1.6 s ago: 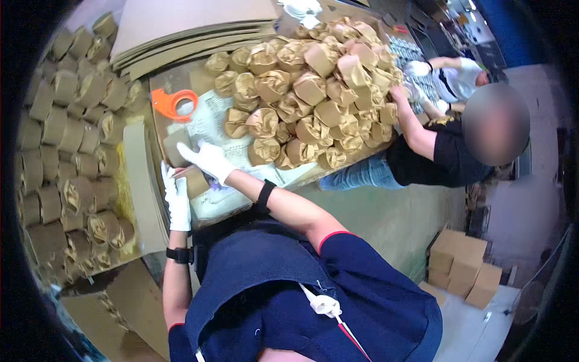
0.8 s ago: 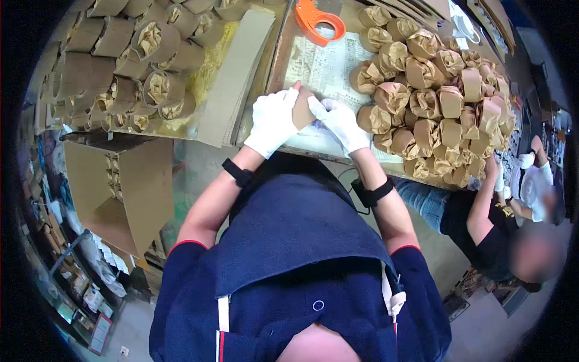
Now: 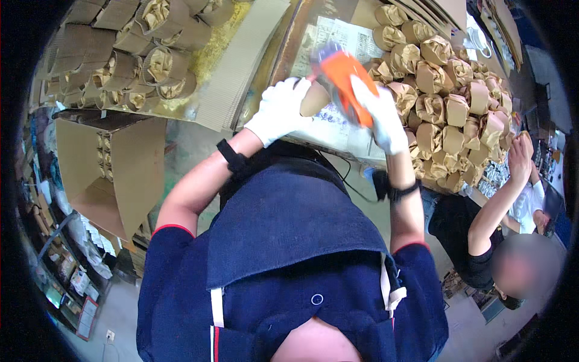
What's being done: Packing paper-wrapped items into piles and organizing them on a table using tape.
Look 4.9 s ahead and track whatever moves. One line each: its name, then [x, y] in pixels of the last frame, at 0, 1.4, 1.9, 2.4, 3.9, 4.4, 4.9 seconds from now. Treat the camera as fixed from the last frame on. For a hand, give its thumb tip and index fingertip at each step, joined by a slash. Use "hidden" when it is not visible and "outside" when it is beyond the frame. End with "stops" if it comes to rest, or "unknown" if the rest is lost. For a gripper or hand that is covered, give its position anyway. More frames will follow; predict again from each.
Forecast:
orange tape dispenser: [346, 83] [336, 28] [336, 17] [340, 23] stops
paper-wrapped item in cardboard sleeve: [310, 99] [188, 71] hidden hidden hidden hidden hidden
corrugated cardboard strip: [242, 62] [242, 62] [242, 62] [253, 43] [313, 74] [313, 95] [320, 106]
brown paper-wrapped item: hidden hidden hidden hidden [313, 90] [315, 95] [320, 106]
left hand: [309, 116]/[310, 78] [209, 87]/[174, 36] unknown
right hand: [352, 84]/[344, 94] [322, 34]/[342, 44] [319, 27]/[334, 34] [525, 147]/[528, 153] [324, 90]/[319, 70] [314, 75]/[318, 90] [336, 37]/[360, 46]

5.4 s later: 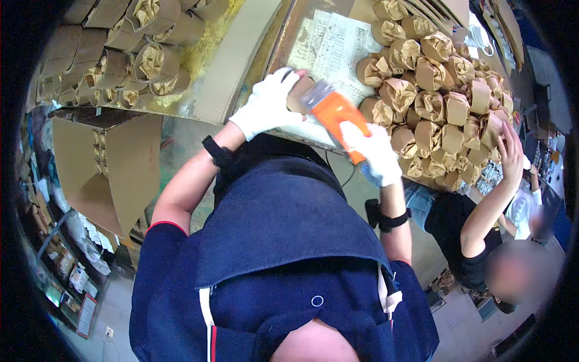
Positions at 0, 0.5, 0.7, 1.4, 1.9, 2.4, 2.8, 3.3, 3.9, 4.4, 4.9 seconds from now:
orange tape dispenser: [338, 119] [322, 122] [320, 140] [340, 101] [346, 105] [340, 53] [318, 62] [340, 46] stops
corrugated cardboard strip: [299, 93] [299, 85] [291, 100] [304, 89] [294, 93] [289, 57] [307, 12] outside stops
brown paper-wrapped item: [299, 93] [298, 85] [291, 100] [304, 89] [294, 94] [290, 57] [308, 11] outside stops
corrugated cardboard strip: [233, 56] [233, 56] [233, 56] [233, 56] [233, 56] [233, 56] [233, 56] [233, 56] [233, 32] [301, 73] [304, 67]
brown paper-wrapped item: hidden hidden hidden hidden hidden hidden hidden [407, 89] [399, 92] [302, 106] [302, 82]
left hand: [299, 117]/[301, 71] [300, 106]/[303, 76] [285, 123]/[280, 112] [295, 110]/[310, 72] [286, 110]/[311, 90] [300, 72]/[297, 48] outside [249, 53]/[253, 25] [210, 84]/[203, 51] [271, 142]/[290, 138] [297, 72]/[295, 57]
right hand: [342, 123]/[338, 125] [320, 128]/[332, 122] [321, 137]/[341, 115] [327, 112]/[350, 117] [335, 115]/[348, 118] [339, 75]/[336, 56] [320, 83]/[322, 78] [356, 62]/[358, 59] [402, 102]/[418, 90] [308, 111]/[310, 85] [311, 68]/[318, 64]

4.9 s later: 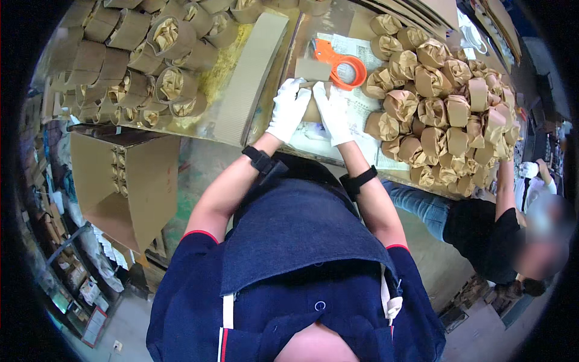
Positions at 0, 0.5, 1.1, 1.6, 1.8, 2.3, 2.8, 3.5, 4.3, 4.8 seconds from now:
orange tape dispenser: [340, 66] [340, 66] [341, 59] [326, 114] [339, 136] [335, 75] [337, 65] stops
corrugated cardboard strip: [312, 89] [315, 107] [331, 113] [297, 94] [312, 103] [295, 115] outside stops
brown paper-wrapped item: [311, 103] [315, 107] [330, 113] [298, 94] [311, 103] [295, 115] outside stops
corrugated cardboard strip: [251, 77] [251, 77] [251, 77] [251, 77] [251, 77] [251, 77] [254, 68] [258, 57] [308, 100] [310, 90]
brown paper-wrapped item: hidden hidden hidden hidden hidden hidden hidden [493, 125] [381, 113] [310, 99]
left hand: [306, 94]/[303, 79] [322, 117]/[317, 84] [331, 130]/[328, 92] [311, 122]/[310, 83] [312, 121]/[314, 90] [295, 131]/[302, 106] outside [241, 122]/[232, 93] [288, 148]/[300, 139] [307, 90]/[305, 78]
right hand: [318, 89]/[325, 85] [320, 90]/[327, 109] [328, 73]/[350, 76] [328, 115]/[328, 129] [342, 134]/[346, 144] [338, 97]/[334, 82] [332, 83]/[340, 82] [496, 122]/[504, 114] [390, 110]/[389, 89] [331, 79]/[320, 76]

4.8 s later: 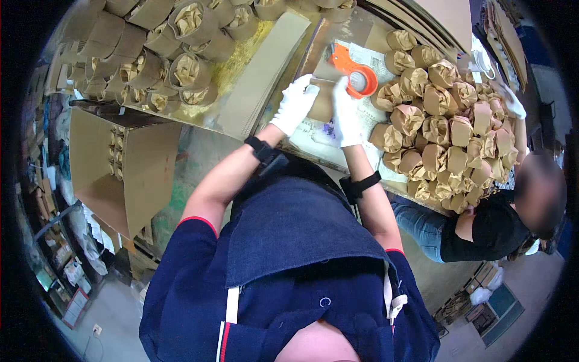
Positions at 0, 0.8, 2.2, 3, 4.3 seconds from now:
orange tape dispenser: [354, 73] [354, 73] [351, 128] [349, 55] [350, 47]
corrugated cardboard strip: [320, 94] [327, 117] [301, 128] hidden hidden
brown paper-wrapped item: [319, 102] [323, 117] [302, 128] hidden hidden
corrugated cardboard strip: [262, 77] [262, 77] [262, 77] [262, 77] [265, 62]
left hand: [318, 93]/[317, 82] [322, 138]/[331, 97] [300, 148]/[300, 132] unknown
right hand: [342, 85]/[331, 81] [331, 113]/[339, 128] [353, 122]/[356, 131] [337, 62]/[356, 67] [478, 115]/[482, 96]

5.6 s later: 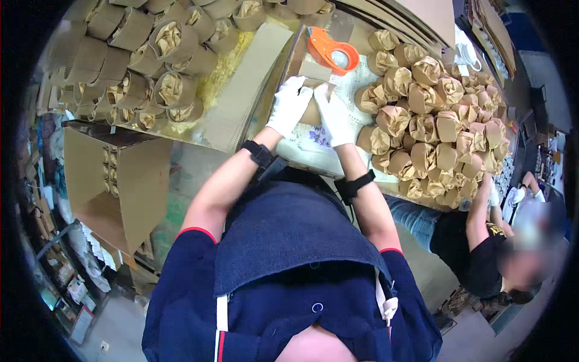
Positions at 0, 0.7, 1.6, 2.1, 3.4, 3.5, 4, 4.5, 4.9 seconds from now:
orange tape dispenser: [332, 52] [332, 52] [329, 132] [337, 146] [334, 58] stops
corrugated cardboard strip: [313, 92] [311, 118] [309, 101] [306, 126] hidden hidden hidden hidden hidden
brown paper-wrapped item: [311, 106] [312, 118] [309, 104] [304, 126] hidden hidden hidden hidden hidden
corrugated cardboard strip: [246, 86] [246, 86] [246, 86] [246, 86] [246, 86] [246, 86] [242, 70] [243, 73] [299, 102]
left hand: [311, 94]/[305, 80] [309, 129]/[312, 90] [312, 135]/[325, 97] [299, 142]/[305, 122] unknown
right hand: [315, 101]/[322, 88] [320, 117]/[327, 120] [332, 136]/[336, 147] [336, 140]/[337, 148] [317, 131]/[320, 141] [320, 132]/[323, 141] [480, 165]/[489, 164] [479, 171]/[474, 167] [476, 175]/[479, 158]

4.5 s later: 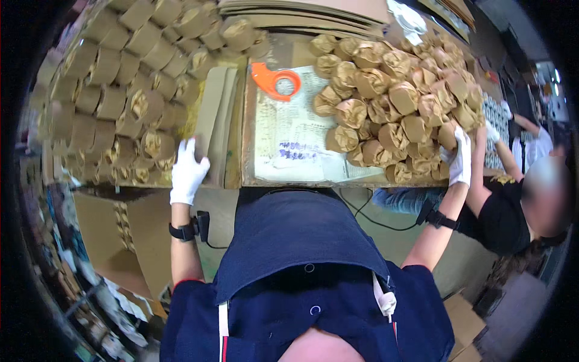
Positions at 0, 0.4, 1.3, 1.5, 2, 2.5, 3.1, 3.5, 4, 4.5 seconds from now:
corrugated cardboard strip: [209, 118] [265, 128] [225, 125] [207, 125] [235, 129] [253, 125] [240, 122] [234, 121] [284, 129] [268, 113]
brown paper-wrapped item: [450, 136] [446, 131] [287, 154] [289, 155] [295, 155] [308, 156] [294, 151] [287, 149] [317, 159] [279, 144]
left hand: [205, 158]/[193, 134] [268, 173]/[269, 162] [223, 178]/[232, 167] [213, 170]/[208, 168] [232, 180]/[244, 171] [252, 176]/[263, 167] [239, 173]/[251, 161] [230, 170]/[243, 159] [267, 180]/[278, 170] [273, 147]/[272, 134]
right hand: [458, 127]/[454, 127] [449, 130]/[448, 113] [287, 155]/[290, 150] [288, 154]/[290, 150] [294, 157]/[299, 152] [297, 160]/[305, 145] [291, 156]/[295, 149] [280, 153]/[286, 148] [312, 162]/[314, 145] [273, 136]/[289, 122]

